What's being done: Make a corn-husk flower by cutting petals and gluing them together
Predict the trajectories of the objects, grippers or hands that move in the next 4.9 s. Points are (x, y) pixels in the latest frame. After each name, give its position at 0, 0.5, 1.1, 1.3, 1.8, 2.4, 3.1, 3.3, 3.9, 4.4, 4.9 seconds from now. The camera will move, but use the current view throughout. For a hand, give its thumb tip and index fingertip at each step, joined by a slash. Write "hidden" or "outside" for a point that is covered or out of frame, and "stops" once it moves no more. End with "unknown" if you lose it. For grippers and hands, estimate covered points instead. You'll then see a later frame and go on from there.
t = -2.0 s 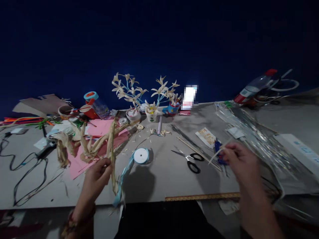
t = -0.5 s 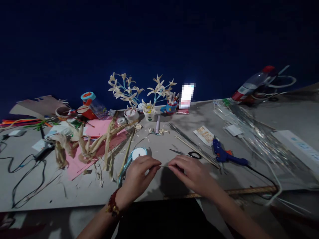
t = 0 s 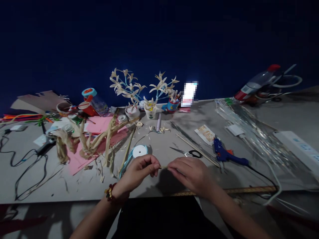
thin corn-husk strip: (163, 168) (166, 164) (161, 158) (163, 159) (160, 159) (162, 161) (167, 167) (170, 167) (165, 164) stops
left hand: (160, 164)/(158, 169) (158, 166)/(163, 167) (157, 159)/(159, 158) (156, 161)/(159, 159) (160, 159)/(158, 160) (160, 158)/(158, 161) (161, 163)/(161, 164) (162, 162)/(161, 164) (161, 160)/(160, 162) (166, 162)/(163, 165) (170, 168)/(164, 170)
right hand: (171, 169)/(168, 170) (168, 162)/(171, 168) (166, 160)/(161, 160) (166, 158)/(165, 159) (168, 164)/(158, 162) (165, 163)/(162, 162) (176, 161)/(177, 159) (176, 160)/(173, 152) (171, 163)/(169, 167) (170, 164)/(168, 164) (168, 163)/(168, 167)

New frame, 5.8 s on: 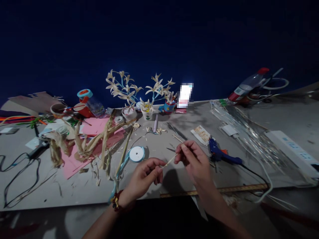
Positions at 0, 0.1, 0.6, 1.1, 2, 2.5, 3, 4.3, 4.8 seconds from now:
thin corn-husk strip: (170, 161) (170, 161) (168, 161) (168, 159) (158, 161) (160, 163) (161, 162) (163, 165) (162, 165)
left hand: (164, 166)/(166, 166) (164, 166)/(166, 164) (159, 168)/(162, 168) (161, 162)/(162, 164) (157, 162)/(158, 160) (157, 160)/(156, 163) (157, 158)/(155, 161) (160, 163)/(163, 165) (160, 164)/(161, 167)
right hand: (181, 146)/(183, 149) (181, 145)/(182, 150) (180, 147)/(181, 151) (176, 154)/(176, 154) (160, 173)/(158, 171) (168, 165)/(163, 166) (165, 161)/(169, 153) (167, 165)/(164, 169) (168, 167)/(161, 162)

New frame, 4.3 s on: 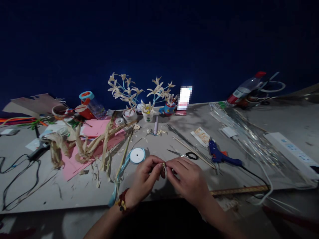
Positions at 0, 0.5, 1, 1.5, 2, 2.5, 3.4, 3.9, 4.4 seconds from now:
left hand: (161, 164)/(164, 167) (161, 165)/(162, 168) (161, 167)/(160, 168) (167, 170)/(165, 168) (163, 166)/(167, 169) (165, 169)/(163, 173) (169, 166)/(167, 166) (164, 167)/(165, 169) (158, 167)/(161, 167)
right hand: (168, 166)/(165, 170) (169, 168)/(162, 163) (165, 167)/(162, 168) (165, 163)/(166, 166) (170, 158)/(171, 161) (168, 161)/(168, 160) (168, 160)/(173, 164) (170, 164)/(173, 167) (170, 165)/(171, 165)

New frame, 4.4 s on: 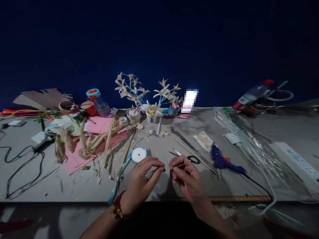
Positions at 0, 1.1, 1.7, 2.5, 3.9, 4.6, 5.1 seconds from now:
left hand: (161, 167)/(164, 168) (165, 169)/(167, 172) (167, 169)/(167, 173) (165, 173)/(169, 170) (161, 172)/(166, 172) (161, 169)/(164, 167) (165, 172)/(167, 171)
right hand: (174, 166)/(174, 166) (169, 174)/(171, 172) (169, 172)/(171, 172) (169, 171)/(171, 174) (172, 172)/(173, 178) (172, 174)/(171, 178) (170, 175)/(167, 175)

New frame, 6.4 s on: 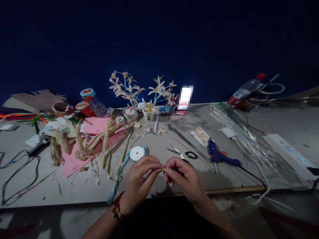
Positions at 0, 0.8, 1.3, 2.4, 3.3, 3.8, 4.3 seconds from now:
thin corn-husk strip: (163, 169) (161, 164) (164, 167) (163, 173) (166, 174) (155, 172) (152, 166)
left hand: (160, 169)/(164, 169) (159, 163)/(163, 166) (160, 170)/(167, 168) (163, 168)/(163, 174) (165, 174)/(165, 179) (155, 166)/(153, 165) (150, 160)/(149, 159)
right hand: (165, 168)/(166, 174) (161, 164)/(164, 172) (166, 168)/(162, 164) (167, 173)/(164, 171) (174, 169)/(172, 169) (159, 158)/(159, 153) (157, 155)/(157, 150)

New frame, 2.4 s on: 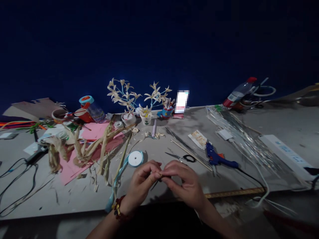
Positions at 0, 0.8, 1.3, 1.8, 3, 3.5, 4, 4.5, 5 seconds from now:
thin corn-husk strip: (159, 177) (164, 179) (152, 177) (150, 171) (155, 167) (156, 167) (155, 165) (154, 166) (153, 170)
left hand: (160, 172)/(160, 179) (163, 178)/(163, 183) (152, 171)/(151, 169) (148, 165)/(146, 163) (154, 166)/(155, 166) (155, 168)/(157, 168) (154, 167)/(153, 162) (153, 168)/(153, 160) (151, 166)/(152, 163)
right hand: (163, 177)/(160, 176) (172, 173)/(170, 174) (157, 162)/(158, 158) (155, 159)/(155, 155) (159, 176)/(159, 177) (157, 178)/(160, 179) (156, 177)/(160, 178) (155, 174)/(159, 176) (153, 174)/(158, 178)

